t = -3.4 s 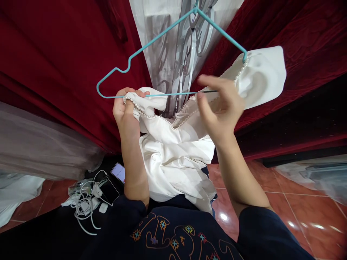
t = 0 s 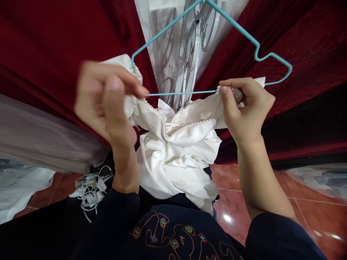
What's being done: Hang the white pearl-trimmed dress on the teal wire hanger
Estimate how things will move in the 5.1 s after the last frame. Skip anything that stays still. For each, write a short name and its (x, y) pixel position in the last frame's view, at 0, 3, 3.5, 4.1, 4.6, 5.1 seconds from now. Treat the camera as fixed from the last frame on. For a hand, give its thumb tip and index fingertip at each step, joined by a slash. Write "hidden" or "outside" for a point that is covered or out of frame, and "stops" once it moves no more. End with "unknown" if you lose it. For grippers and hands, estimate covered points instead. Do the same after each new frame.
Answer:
white pearl-trimmed dress: (175, 150) hidden (184, 141) (183, 143) (180, 143) (174, 135)
teal wire hanger: (196, 58) (184, 58) (187, 57) (184, 57) (191, 56) (193, 57)
left hand: (153, 73)/(153, 69) (158, 86)/(160, 90) (164, 89)/(167, 94) (167, 91)/(170, 95) (168, 109)/(174, 103) (110, 72)/(114, 70)

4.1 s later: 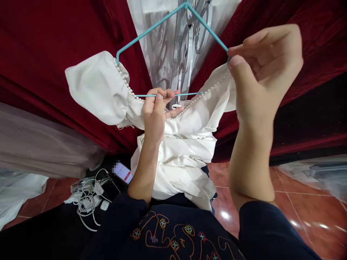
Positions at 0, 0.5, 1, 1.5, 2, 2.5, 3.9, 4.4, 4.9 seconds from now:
white pearl-trimmed dress: (180, 143) (177, 143) (171, 135) (172, 145) (176, 146) (176, 143) (169, 145) (171, 148) (172, 147)
teal wire hanger: (179, 59) (185, 58) (187, 60) (184, 60) (178, 58) (175, 60) (193, 59) (194, 58) (195, 56)
left hand: (162, 92)/(166, 96) (164, 110)/(170, 104) (105, 74)/(109, 72) (131, 112)/(127, 106) (129, 102)/(128, 100) (129, 103)/(125, 96) (76, 66)/(84, 38) unknown
right hand: (230, 64)/(246, 54) (187, 102)/(181, 97) (192, 100)/(188, 98) (191, 100)/(186, 98) (214, 79)/(228, 59) (264, 51)/(256, 45) (215, 97)/(212, 95) stops

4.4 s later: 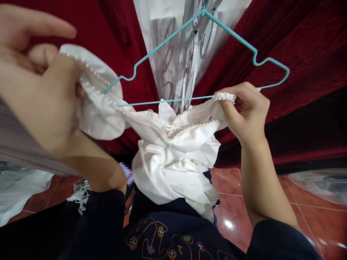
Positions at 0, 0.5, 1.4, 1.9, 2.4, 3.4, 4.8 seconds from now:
white pearl-trimmed dress: (173, 152) (174, 151) (182, 147) (182, 146) (181, 146) (178, 141) (178, 146)
teal wire hanger: (200, 64) (200, 62) (197, 62) (193, 66) (188, 64) (195, 65) (180, 64)
right hand: (220, 100)/(215, 100) (222, 100)/(217, 98) (311, 110)/(320, 110) unknown

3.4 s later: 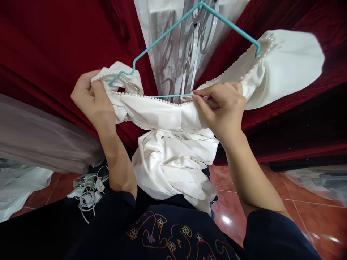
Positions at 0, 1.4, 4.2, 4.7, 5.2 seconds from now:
white pearl-trimmed dress: (176, 137) (176, 143) (179, 147) (182, 141) (181, 143)
teal wire hanger: (194, 59) (179, 57) (201, 57) (188, 56) (182, 58)
left hand: (99, 75)/(104, 74) (134, 93)/(138, 93) (175, 91)/(177, 94) (172, 93)/(172, 98) (172, 96)/(172, 101)
right hand: (196, 97)/(195, 98) (308, 88)/(301, 89) (265, 118)/(266, 128) (304, 51)/(326, 61) (251, 28)/(266, 20)

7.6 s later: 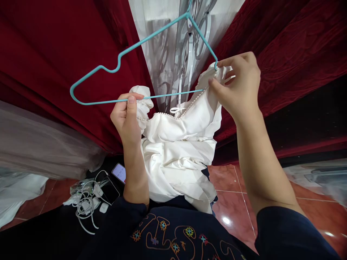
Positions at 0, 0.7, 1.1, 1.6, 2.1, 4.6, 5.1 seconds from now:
white pearl-trimmed dress: (178, 148) (178, 156) (175, 156) (170, 160) (167, 164) (177, 152) (177, 152)
teal wire hanger: (168, 64) (184, 64) (185, 66) (187, 68) (190, 68) stops
left hand: (132, 93)/(143, 101) (142, 101)/(151, 106) (145, 102)/(155, 107) (106, 115)/(104, 109) (94, 24)/(93, 22) (157, 99)/(161, 110) (157, 99)/(161, 110)

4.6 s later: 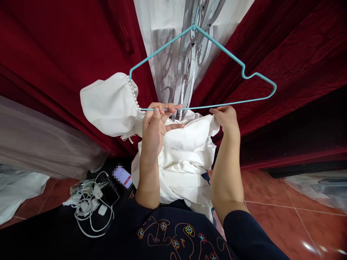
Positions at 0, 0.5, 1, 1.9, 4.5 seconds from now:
left hand: (160, 103)/(164, 114) (160, 103)/(164, 114) (160, 104)/(164, 113) (161, 119)/(168, 117) (140, 98)/(141, 99)

